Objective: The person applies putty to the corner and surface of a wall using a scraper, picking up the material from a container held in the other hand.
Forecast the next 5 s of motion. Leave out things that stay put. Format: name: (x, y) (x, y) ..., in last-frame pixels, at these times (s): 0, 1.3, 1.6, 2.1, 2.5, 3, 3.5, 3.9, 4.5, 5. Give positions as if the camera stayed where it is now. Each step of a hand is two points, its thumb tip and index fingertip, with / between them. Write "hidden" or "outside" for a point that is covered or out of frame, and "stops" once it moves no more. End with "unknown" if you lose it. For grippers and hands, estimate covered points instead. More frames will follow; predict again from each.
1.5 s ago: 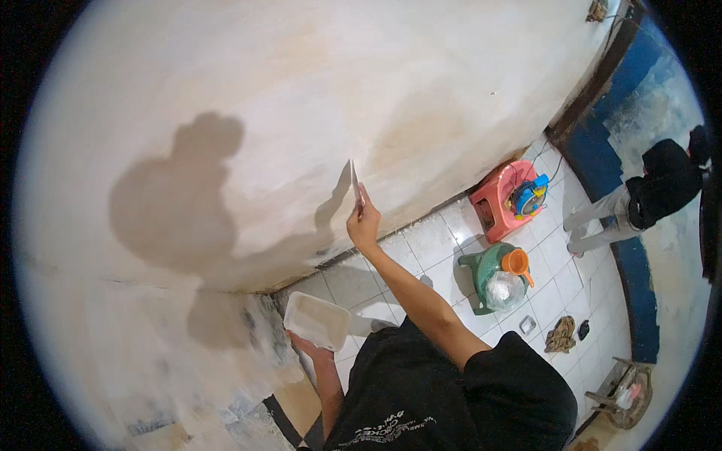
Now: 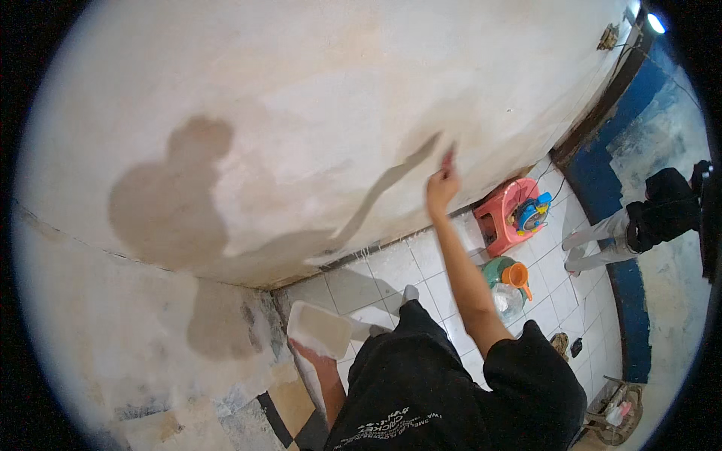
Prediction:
red putty scraper: (449, 157) (502, 90) (380, 173) (319, 280) (300, 298) (277, 292) (243, 307) (226, 331) (226, 334) (206, 310)
white plastic putty container: (319, 330) (327, 315) (326, 313) (316, 293) (310, 293) (290, 292) (258, 309) (242, 325) (242, 332) (230, 325)
left hand: (290, 338)/(301, 317) (297, 322)/(308, 302) (299, 325)/(308, 305) (280, 311)/(297, 284) (279, 311)/(291, 282) (263, 310)/(275, 286) (233, 322)/(244, 299) (219, 334)/(231, 313) (215, 333)/(230, 313) (201, 333)/(216, 313)
right hand: (442, 171)/(452, 151) (492, 103)/(503, 87) (385, 195)/(383, 177) (325, 273)/(319, 260) (301, 290)/(291, 280) (278, 290)/(266, 276) (242, 304)/(239, 293) (229, 327)/(222, 317) (227, 331)/(223, 319) (208, 304)/(207, 300)

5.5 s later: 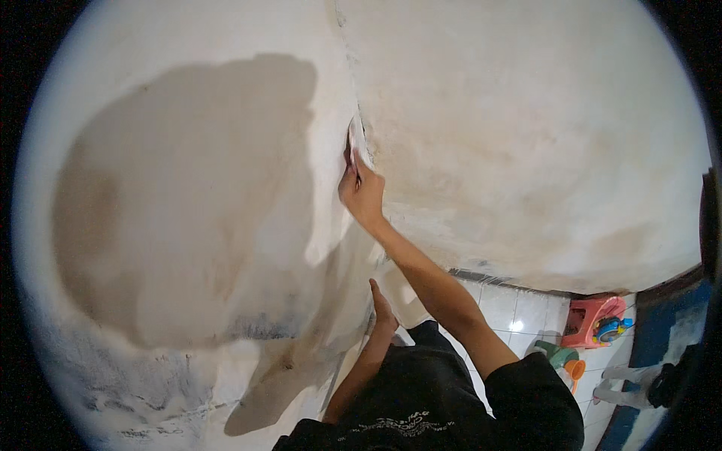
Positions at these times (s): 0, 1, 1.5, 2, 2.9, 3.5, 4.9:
red putty scraper: (357, 144) (323, 257) (326, 274) (319, 280) (288, 302) (292, 342) (316, 321)
white plastic putty container: (404, 295) (404, 301) (403, 307) (407, 314) hidden hidden hidden
left hand: (370, 279)/(387, 275) (372, 295)/(386, 291) (376, 300)/(390, 298) (376, 301)/(393, 299) unknown
right hand: (357, 167)/(356, 150) (341, 278)/(336, 254) (352, 289)/(346, 265) (340, 299)/(337, 275) (314, 336)/(299, 310) (317, 360)/(297, 342) (319, 335)/(312, 319)

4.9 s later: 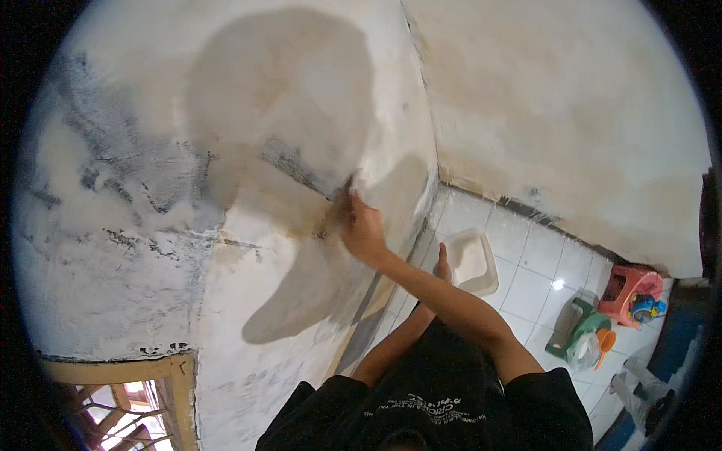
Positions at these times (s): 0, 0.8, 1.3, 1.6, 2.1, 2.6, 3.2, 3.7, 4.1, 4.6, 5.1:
red putty scraper: (353, 195) (335, 205) (356, 213) (485, 213) (459, 184) (459, 160) (459, 154) (478, 140) (464, 150) (466, 158) (463, 163)
white plastic putty container: hidden hidden (463, 242) (458, 220) (469, 190) (472, 170) (474, 172) (471, 175) (482, 175) (471, 165) (468, 173)
right hand: (355, 211)/(350, 193) (352, 216)/(349, 199) (374, 228)/(375, 202) (497, 213)/(500, 195) (468, 189)/(469, 168) (468, 180)/(462, 156) (451, 169)/(457, 153) (481, 160)/(477, 142) (471, 159)/(466, 148) (478, 159)/(472, 147) (471, 166)/(467, 157)

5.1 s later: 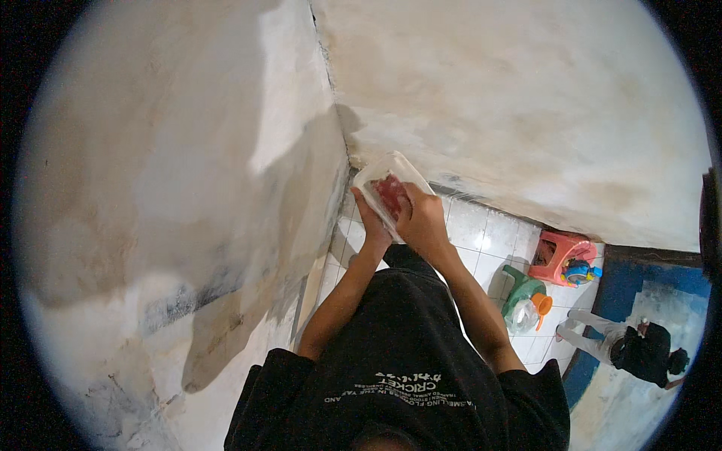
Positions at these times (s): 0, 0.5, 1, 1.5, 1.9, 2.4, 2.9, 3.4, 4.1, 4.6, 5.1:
red putty scraper: (390, 196) (391, 194) (396, 196) (399, 196) (405, 190) (398, 200) (407, 202) (388, 207) (260, 203) (263, 198) (276, 204)
white plastic putty container: (394, 194) (393, 196) (392, 198) (398, 198) (397, 201) (396, 204) (386, 203) (357, 203) (369, 216) (373, 233) (379, 245)
left hand: (348, 188)/(380, 176) (348, 190)/(379, 177) (346, 191)/(381, 178) (352, 188)/(388, 173) (356, 188)/(391, 174) (355, 193)/(389, 180) (343, 194)/(375, 180) (317, 200)/(342, 186) (329, 212)/(354, 202) (336, 224)/(359, 217) (339, 232)/(358, 227)
right hand: (399, 200)/(394, 188) (399, 200)/(391, 184) (402, 201)/(397, 188) (405, 196)/(411, 187) (402, 194)/(410, 186) (407, 202)/(406, 194) (419, 196)/(416, 193) (401, 200)/(394, 194) (274, 228)/(271, 198) (277, 227)/(273, 198) (278, 225)/(277, 200)

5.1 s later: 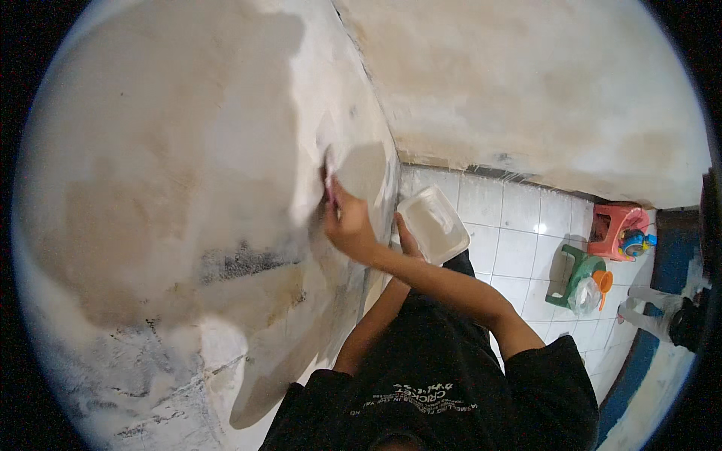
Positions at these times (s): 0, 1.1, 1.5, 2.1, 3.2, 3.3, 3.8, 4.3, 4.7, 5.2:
red putty scraper: (329, 184) (324, 218) (393, 200) (373, 213) (451, 215) (450, 215) (431, 166) (356, 122) (382, 135) (374, 121)
white plastic putty container: (434, 225) (434, 243) (450, 241) (458, 247) (443, 220) (444, 219) (418, 216) (409, 230) (423, 237) (416, 249)
left hand: (394, 216)/(412, 212) (401, 228)/(426, 221) (409, 230)/(433, 224) (427, 228)/(449, 225) (410, 200)/(440, 194) (409, 199)/(437, 193) (379, 200)/(404, 191) (377, 219)/(395, 215) (385, 230)/(399, 228) unknown
right hand: (334, 204)/(330, 180) (331, 243)/(330, 222) (382, 212)/(381, 208) (376, 224)/(372, 218) (460, 220)/(459, 213) (461, 218)/(461, 210) (440, 165)/(434, 163) (358, 131)/(360, 131) (378, 151)/(376, 142) (383, 142)/(379, 133)

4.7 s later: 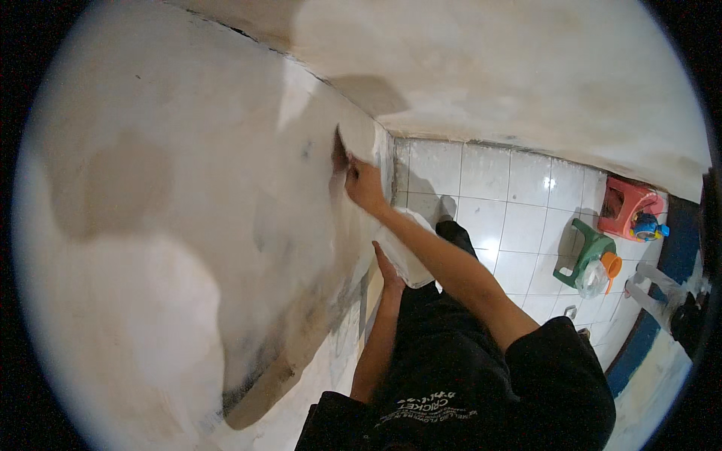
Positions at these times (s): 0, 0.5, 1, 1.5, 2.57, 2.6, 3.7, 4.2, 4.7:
red putty scraper: (343, 151) (330, 135) (350, 157) (330, 191) (343, 165) (327, 164) (274, 162) (292, 148) (300, 146)
white plastic putty container: (407, 249) (401, 261) (395, 272) (394, 271) (404, 275) (401, 275) (393, 272) (397, 271) (400, 269)
right hand: (341, 174)/(337, 161) (345, 161)/(339, 149) (357, 172)/(355, 168) (336, 221)/(330, 198) (348, 186)/(341, 167) (336, 194)/(329, 176) (303, 199)/(292, 172) (315, 182)/(306, 158) (321, 182)/(311, 157)

